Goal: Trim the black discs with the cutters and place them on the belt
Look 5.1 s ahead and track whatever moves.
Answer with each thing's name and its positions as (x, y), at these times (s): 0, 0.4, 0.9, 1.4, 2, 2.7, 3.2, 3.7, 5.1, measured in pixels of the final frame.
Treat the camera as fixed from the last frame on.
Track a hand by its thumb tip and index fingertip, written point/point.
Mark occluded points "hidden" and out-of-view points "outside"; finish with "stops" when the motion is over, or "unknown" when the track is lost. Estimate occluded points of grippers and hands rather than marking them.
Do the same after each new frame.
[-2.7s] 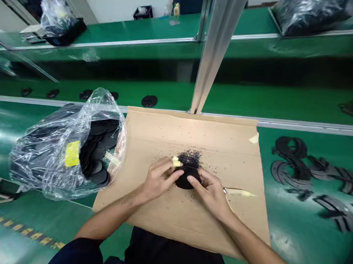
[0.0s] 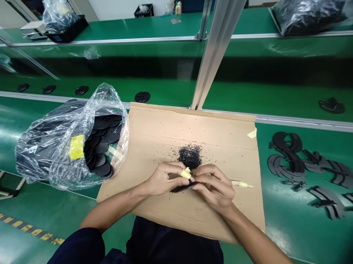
yellow-handled cutters: (238, 185) (229, 184) (221, 183) (205, 175) (205, 170) (198, 196) (205, 174) (206, 173) (237, 190)
black disc with curved piece attached: (184, 187) (188, 176) (184, 170) (184, 171) (184, 169) (185, 173) (186, 174) (187, 174) (157, 97)
left hand: (189, 180)/(194, 181) (192, 180)/(194, 170) (187, 174)/(190, 166) (187, 176)/(192, 165) (187, 173)/(193, 165) (183, 170)/(190, 167) (185, 173)/(188, 168) (185, 175)/(188, 168) (130, 152)/(133, 145)
right hand: (192, 183)/(191, 180) (202, 191)/(205, 166) (220, 188)/(216, 173) (204, 178)/(201, 164) (204, 170)/(203, 161) (198, 200)/(192, 185) (202, 176)/(200, 163) (206, 176)/(204, 164) (336, 85)/(332, 82)

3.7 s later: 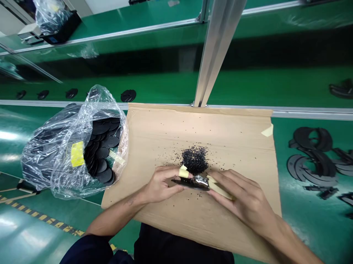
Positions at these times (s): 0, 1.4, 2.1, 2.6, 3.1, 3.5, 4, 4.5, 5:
yellow-handled cutters: (212, 184) (249, 198) stops
black disc with curved piece attached: (190, 184) (155, 95) stops
black oval disc: hidden hidden (112, 118) (181, 158) (190, 168) (186, 164) (191, 168) (199, 176) (198, 175)
curved black plastic piece: (342, 89) outside (287, 137) (195, 185) (207, 183) (205, 182) (205, 179) (205, 183) (203, 183)
left hand: (188, 185)/(192, 176) (129, 158)/(133, 150) (115, 120)/(114, 124) (166, 160)/(172, 150) (187, 167)/(189, 155) (183, 165)/(181, 162) (184, 171)/(191, 157) (189, 175)/(198, 160) (192, 173)/(193, 160)
right hand: (212, 185)/(209, 173) outside unknown

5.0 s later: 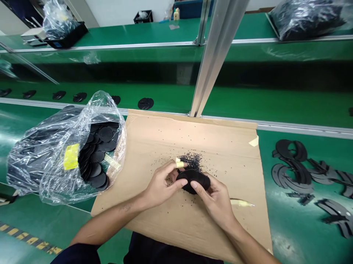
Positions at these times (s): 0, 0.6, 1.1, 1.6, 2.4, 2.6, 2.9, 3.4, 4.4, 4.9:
black oval disc: (192, 180) (185, 189) (182, 193) (186, 195) (185, 197) (182, 196) (193, 202) (213, 200) (236, 157) (253, 176)
curved black plastic piece: (197, 185) (188, 191) (185, 195) (187, 196) (179, 201) (173, 201) (175, 202) (173, 195) (175, 185) (188, 199)
left hand: (186, 178)/(187, 165) (189, 194)/(194, 179) (188, 195)/(192, 186) (189, 198)/(194, 188) (185, 194)/(188, 190) (185, 189)/(186, 188) (186, 195)/(187, 191) (178, 178)/(181, 177) (177, 174)/(178, 169) (196, 194)/(193, 179)
right hand: (192, 179)/(188, 174) (192, 188)/(186, 184) (189, 190)/(183, 187) (188, 194)/(183, 189) (187, 192)/(182, 186) (190, 192)/(187, 189) (199, 191)/(196, 198) (217, 185)/(215, 191) (235, 152)/(238, 150) unknown

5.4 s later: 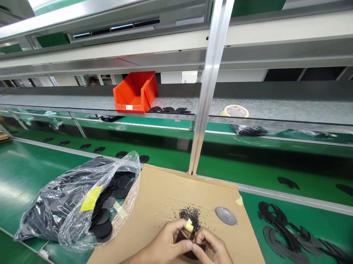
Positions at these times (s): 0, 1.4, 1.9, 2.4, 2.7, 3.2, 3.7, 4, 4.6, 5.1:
curved black plastic piece: (189, 248) outside outside outside outside outside outside outside outside outside
left hand: (196, 246)/(195, 236) outside outside outside outside outside outside outside outside outside
right hand: (191, 237)/(200, 247) outside outside (267, 263)/outside (260, 263)/outside outside outside outside outside outside

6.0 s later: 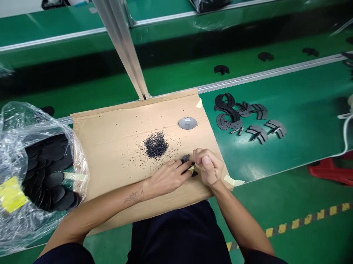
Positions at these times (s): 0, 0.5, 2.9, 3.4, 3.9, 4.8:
yellow-handled cutters: (196, 166) hidden hidden hidden hidden (230, 162)
curved black plastic piece: (189, 165) (188, 171) hidden hidden (152, 144) (180, 165)
right hand: (204, 156)/(199, 167) (195, 164)/(194, 172) unknown

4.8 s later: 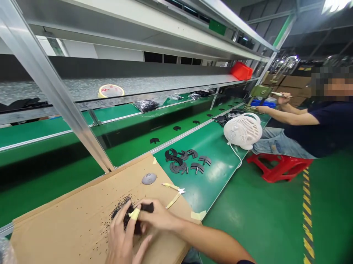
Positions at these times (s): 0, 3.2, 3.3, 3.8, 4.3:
black oval disc: (149, 178) (149, 178) (149, 178) (146, 175) (108, 191)
curved black plastic piece: (141, 216) hidden hidden (130, 235) (133, 194)
left hand: (140, 226)/(137, 206) outside outside (144, 175)/(143, 172) (109, 187)/(108, 182)

